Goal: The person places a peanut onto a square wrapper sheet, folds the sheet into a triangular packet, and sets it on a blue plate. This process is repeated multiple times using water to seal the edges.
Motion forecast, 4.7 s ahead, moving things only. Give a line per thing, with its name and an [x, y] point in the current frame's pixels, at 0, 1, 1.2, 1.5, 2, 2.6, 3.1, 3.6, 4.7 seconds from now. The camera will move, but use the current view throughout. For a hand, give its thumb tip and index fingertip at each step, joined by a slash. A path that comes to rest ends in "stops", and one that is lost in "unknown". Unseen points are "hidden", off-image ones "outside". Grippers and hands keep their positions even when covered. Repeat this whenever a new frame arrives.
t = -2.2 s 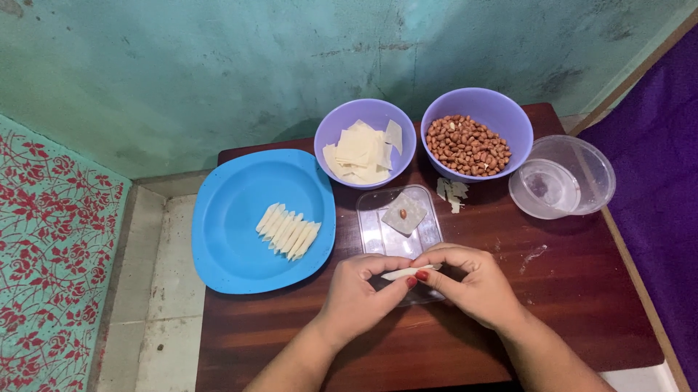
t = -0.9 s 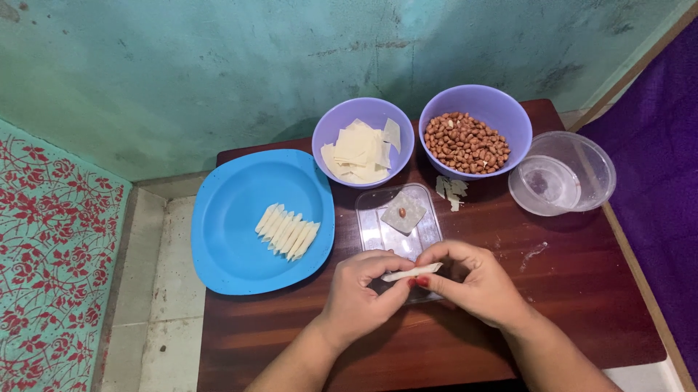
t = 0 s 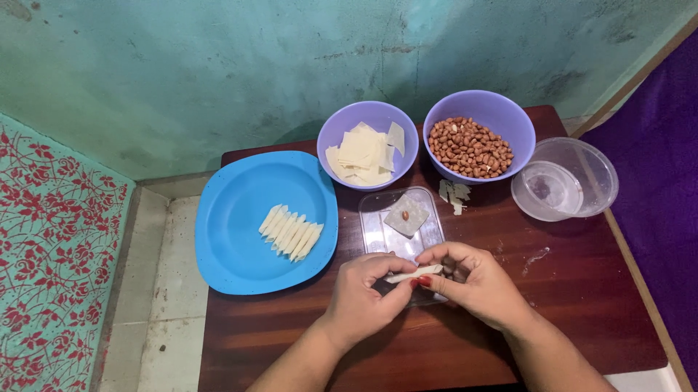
rolled pastry wrapper: [414, 273] [412, 280] [412, 277] [305, 227] [256, 207] [262, 210] stops
left hand: [412, 279]/[416, 271] [414, 283]/[417, 277] [407, 285]/[410, 283] [310, 230]/[311, 219] [251, 210]/[256, 212] [254, 215]/[261, 215] [256, 216]/[263, 218] [255, 214]/[262, 219] [248, 207]/[257, 207]
right hand: [421, 280]/[417, 265] [419, 280]/[423, 277] [419, 282]/[416, 271] [423, 275]/[418, 254] [422, 279]/[416, 263] [421, 284]/[414, 264] [419, 281]/[413, 269] [418, 281]/[413, 270] [419, 264]/[414, 261]

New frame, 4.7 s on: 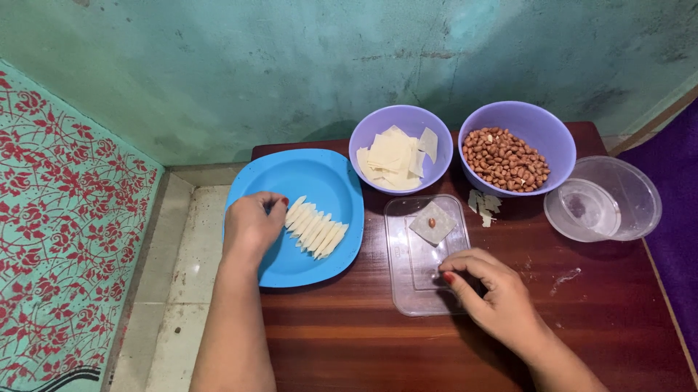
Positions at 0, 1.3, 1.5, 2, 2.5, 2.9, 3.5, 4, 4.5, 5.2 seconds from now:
wrapper sheet with peanut: [432, 224] [434, 254] [428, 256] [426, 265] [429, 263] [430, 264] [429, 258] stops
left hand: [277, 203]/[285, 204] [420, 279]/[425, 273] [420, 283]/[422, 278] [428, 285]/[417, 281] [426, 274]/[423, 282] [431, 271]/[427, 282] [427, 271]/[434, 272] [427, 276]/[430, 277] [424, 267]/[425, 270] [424, 266]/[427, 268]
right hand: [446, 276]/[441, 272] [452, 257]/[434, 251] [434, 262]/[425, 257] [438, 263]/[440, 264] [430, 274]/[436, 271] [449, 274]/[432, 276] [455, 268]/[445, 271] [440, 278]/[435, 270] [437, 275]/[435, 271] [438, 270]/[434, 269]

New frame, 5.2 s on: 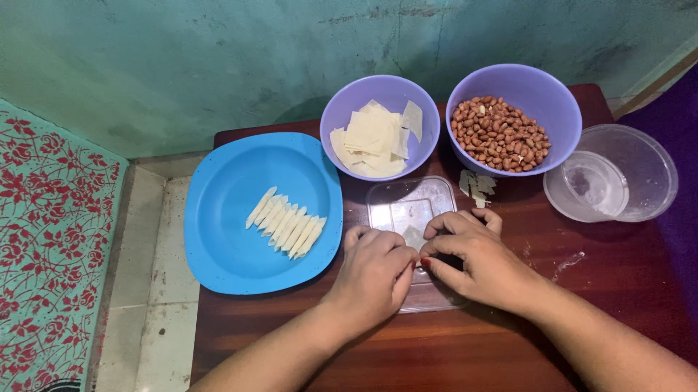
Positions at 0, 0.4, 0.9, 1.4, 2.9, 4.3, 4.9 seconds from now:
wrapper sheet with peanut: [417, 248] [418, 254] [417, 254] [418, 255] [422, 257] [429, 264] [428, 265]
right hand: [426, 263]/[423, 262] [433, 262]/[428, 262] [424, 269]/[423, 265] [427, 269]/[427, 265] [429, 267]/[428, 267] [433, 286]/[426, 261] [429, 276]/[437, 268]

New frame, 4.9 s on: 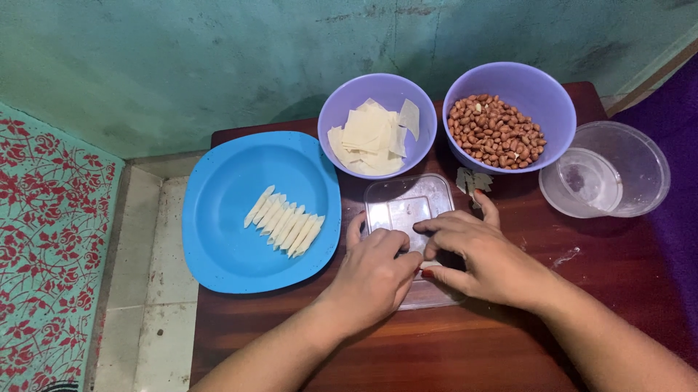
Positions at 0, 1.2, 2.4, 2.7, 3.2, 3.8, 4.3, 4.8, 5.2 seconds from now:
left hand: [414, 266]/[413, 266] [412, 260]/[415, 263] [409, 259]/[420, 257] [409, 259]/[420, 257] [405, 265]/[418, 260] [405, 279]/[421, 263] stops
right hand: [426, 272]/[434, 264] [453, 258]/[427, 245] [587, 157]/[585, 176] [590, 159]/[583, 175] [646, 146]/[614, 157] [499, 273]/[434, 245] [478, 273]/[420, 248] [494, 272]/[426, 253] [503, 280]/[432, 252]

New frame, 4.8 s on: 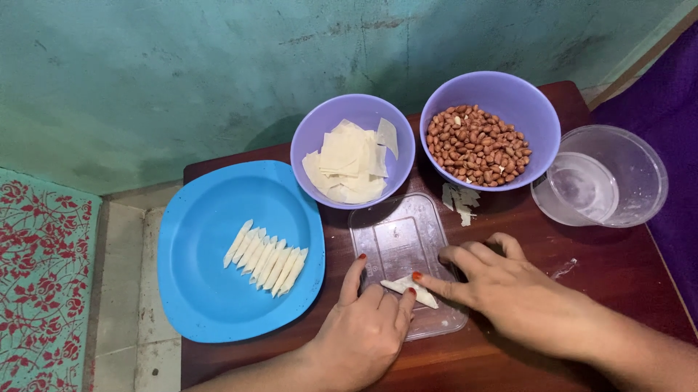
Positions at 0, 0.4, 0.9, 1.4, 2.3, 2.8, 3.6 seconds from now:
left hand: [400, 308]/[413, 291] [398, 309]/[413, 290] [397, 309]/[413, 289] [400, 306]/[413, 289] [403, 292]/[406, 290] [405, 296]/[405, 296] [406, 289]/[401, 296]
right hand: [490, 290]/[417, 277] [501, 300]/[423, 276] [498, 291]/[424, 268] [492, 290]/[413, 277] [476, 274]/[428, 253] [421, 304]/[428, 294] [423, 293]/[429, 293]

